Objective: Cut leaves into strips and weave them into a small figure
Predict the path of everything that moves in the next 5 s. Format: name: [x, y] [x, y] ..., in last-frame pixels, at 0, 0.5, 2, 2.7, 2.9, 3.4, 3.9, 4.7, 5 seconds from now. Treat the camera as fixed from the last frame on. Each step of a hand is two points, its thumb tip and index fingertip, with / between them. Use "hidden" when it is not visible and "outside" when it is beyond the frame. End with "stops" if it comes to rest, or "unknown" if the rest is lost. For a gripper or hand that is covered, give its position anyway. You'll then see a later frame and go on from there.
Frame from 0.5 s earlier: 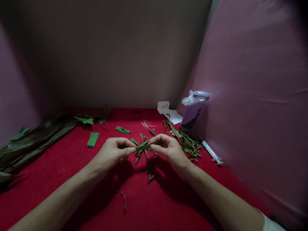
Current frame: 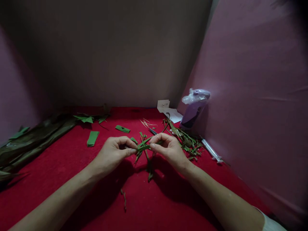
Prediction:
folded green leaf strip: [143, 148] [144, 147] [141, 154] [143, 157] [142, 157] [142, 155] [143, 153] [144, 151] [144, 149]
left hand: [138, 150]/[138, 150] [137, 149]/[142, 152] [140, 152]/[140, 151] [140, 155]/[141, 154] [140, 157]/[141, 154] [140, 155]/[140, 156] [142, 155]/[140, 155] [141, 154]/[144, 150] [138, 150]/[143, 149]
right hand: [150, 145]/[153, 145] [148, 151]/[148, 151] [146, 153]/[147, 154] [149, 156]/[150, 156] [148, 156]/[148, 156] [147, 155]/[146, 155] [148, 154]/[146, 155] [150, 154]/[145, 150] [147, 158]/[146, 147]

